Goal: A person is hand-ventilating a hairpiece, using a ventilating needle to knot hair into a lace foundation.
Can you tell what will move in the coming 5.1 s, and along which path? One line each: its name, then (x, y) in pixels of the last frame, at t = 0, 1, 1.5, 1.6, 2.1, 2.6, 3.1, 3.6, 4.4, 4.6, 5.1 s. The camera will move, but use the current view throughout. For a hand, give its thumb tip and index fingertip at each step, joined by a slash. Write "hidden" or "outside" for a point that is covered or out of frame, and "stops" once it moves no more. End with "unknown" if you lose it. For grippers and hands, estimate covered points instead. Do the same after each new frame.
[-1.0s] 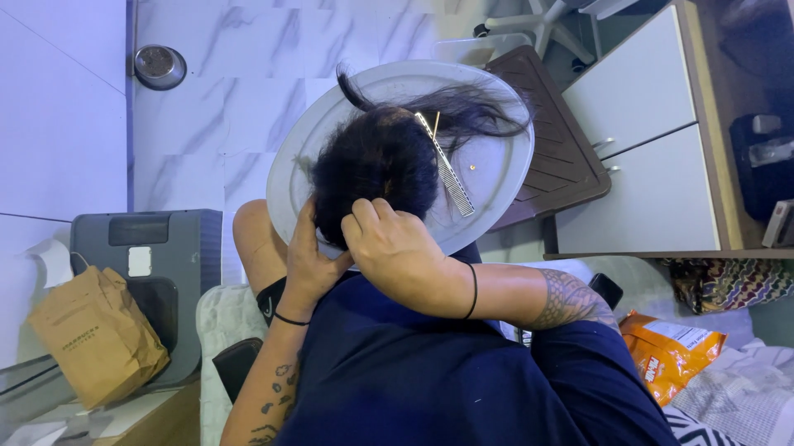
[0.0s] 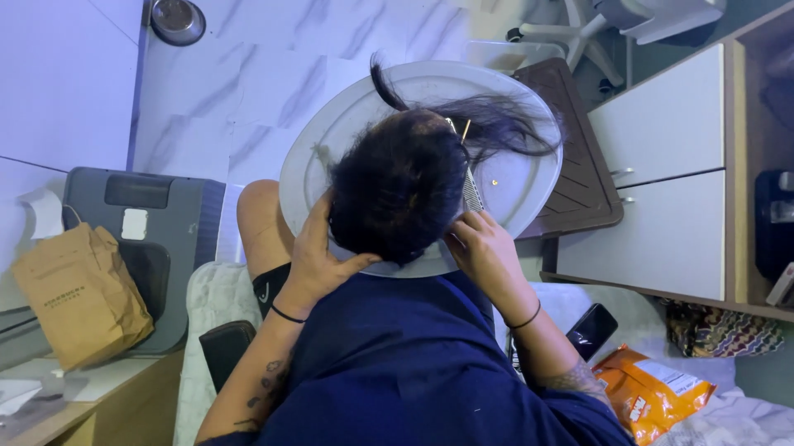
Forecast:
black hairpiece: (397, 190) (387, 216) (398, 213) (404, 222) (392, 215) (399, 222) (382, 218) (375, 208) (391, 203) (395, 203) (350, 201)
silver metal comb: (468, 176) (468, 176) (468, 176) (468, 176) (468, 176) (468, 176) (468, 176) (468, 176) (473, 165) (492, 157) (439, 171)
left hand: (382, 255)/(332, 182) (323, 230)/(320, 224) (379, 199)/(392, 182) (373, 197)/(427, 175) (367, 190)/(379, 191) (370, 211)/(399, 186) (349, 180)/(351, 188) (432, 169)/(442, 148) (435, 211)/(367, 137) (436, 214)/(364, 137) (440, 233)/(457, 215)
right hand: (449, 237)/(454, 237) (429, 241)/(432, 240) (452, 227)/(470, 211) (456, 210)/(467, 197) (429, 213)/(418, 217) (426, 229)/(415, 224) (424, 221)/(418, 225) (432, 234)/(421, 234) (479, 194)/(482, 183) (501, 189)/(504, 177) (492, 146)/(474, 152)

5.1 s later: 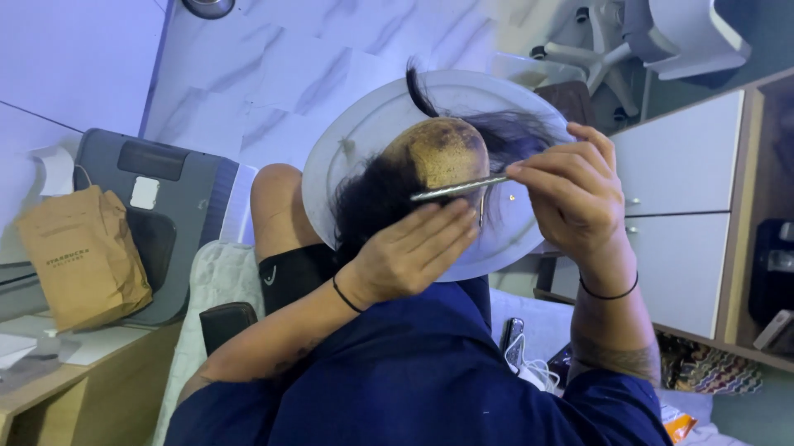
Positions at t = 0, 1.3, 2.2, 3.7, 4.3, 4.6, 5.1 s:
black hairpiece: (378, 204) (371, 201) (413, 226) (428, 207) (428, 212) stops
silver metal comb: (469, 186) (489, 28) (469, 225) (541, 172) stops
small gold thumbtack: (511, 197) (511, 197) (511, 197) (515, 197) (522, 191) (499, 214) hidden
left hand: (463, 247)/(482, 231) (457, 254)/(464, 241) (401, 195)/(422, 185) (470, 206)/(417, 136) (469, 209)/(419, 140) (469, 212)/(418, 142) (458, 215)/(413, 140)
right hand: (525, 169)/(508, 173) (514, 35)/(510, 32) (512, 215)/(491, 216) (514, 200)/(520, 199) (522, 196)/(524, 197) (501, 213)/(513, 204) (466, 222)/(468, 212)

